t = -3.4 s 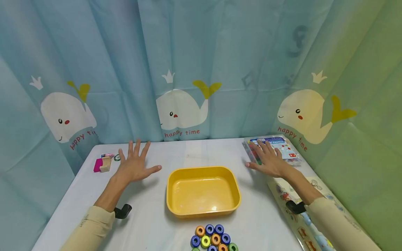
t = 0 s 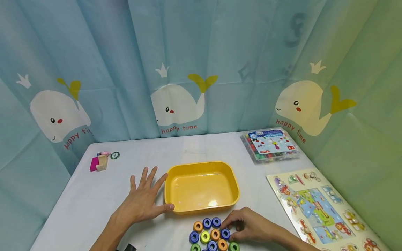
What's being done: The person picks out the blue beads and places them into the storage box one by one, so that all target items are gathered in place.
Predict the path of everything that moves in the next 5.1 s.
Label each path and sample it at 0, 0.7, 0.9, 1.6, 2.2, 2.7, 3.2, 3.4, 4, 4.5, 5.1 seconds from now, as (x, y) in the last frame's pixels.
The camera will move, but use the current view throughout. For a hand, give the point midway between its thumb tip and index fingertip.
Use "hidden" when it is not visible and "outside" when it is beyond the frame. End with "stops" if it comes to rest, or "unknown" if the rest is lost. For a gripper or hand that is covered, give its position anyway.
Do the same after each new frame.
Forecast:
blue ring bead: (225, 234) (228, 231) (227, 222) (192, 186) (182, 192) (181, 200) stops
right hand: (233, 235) (237, 231) (235, 222) (201, 186) (190, 192) (188, 201) (187, 204) (187, 203) (203, 184) (236, 206) (228, 222)

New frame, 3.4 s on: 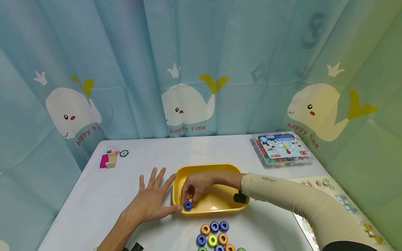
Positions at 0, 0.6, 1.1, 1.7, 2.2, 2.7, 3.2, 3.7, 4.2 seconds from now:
blue ring bead: (224, 226) (224, 226) (224, 226) (224, 226) (224, 225) (224, 226) (229, 230) (230, 221) (215, 194)
right hand: (195, 205) (213, 187) (247, 212) (237, 228) (233, 226) (233, 228) (238, 231) (238, 221) (224, 195)

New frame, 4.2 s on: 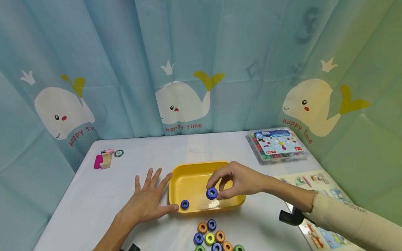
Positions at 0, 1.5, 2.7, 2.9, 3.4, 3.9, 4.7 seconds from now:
blue ring bead: (212, 193) (194, 200) (193, 203) stops
right hand: (221, 194) (201, 201) (200, 191) (213, 196) (254, 237) outside outside

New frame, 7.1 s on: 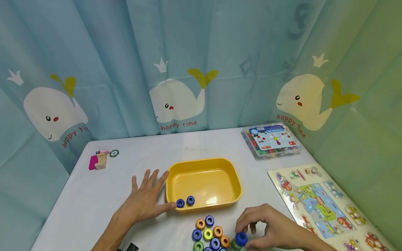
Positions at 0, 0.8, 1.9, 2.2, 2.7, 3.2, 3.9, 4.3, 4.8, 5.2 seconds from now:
blue ring bead: (241, 239) (214, 189) (199, 195) stops
right hand: (249, 238) (223, 190) (206, 197) (205, 197) (208, 187) (228, 211) (232, 250) outside outside outside

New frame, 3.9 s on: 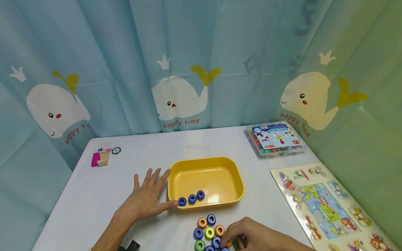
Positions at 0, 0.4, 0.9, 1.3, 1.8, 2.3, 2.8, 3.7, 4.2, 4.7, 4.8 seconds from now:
blue ring bead: (225, 250) (226, 250) (226, 250) (227, 250) (226, 250) (228, 248) (230, 227) (212, 187) (209, 192) (212, 195) (212, 195)
right hand: (234, 250) outside outside outside outside (235, 250) (238, 229) (220, 188) (217, 192) (219, 197) (219, 197)

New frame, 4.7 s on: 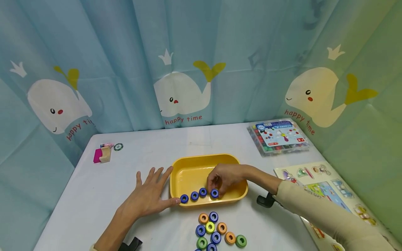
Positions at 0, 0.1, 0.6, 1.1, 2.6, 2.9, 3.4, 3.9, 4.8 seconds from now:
blue ring bead: (214, 216) (214, 216) (214, 216) (214, 216) (215, 221) (215, 222) (218, 222) (222, 226) (214, 182)
right hand: (222, 195) (222, 195) (222, 189) (240, 200) (224, 222) (223, 225) (225, 225) (229, 227) (223, 184)

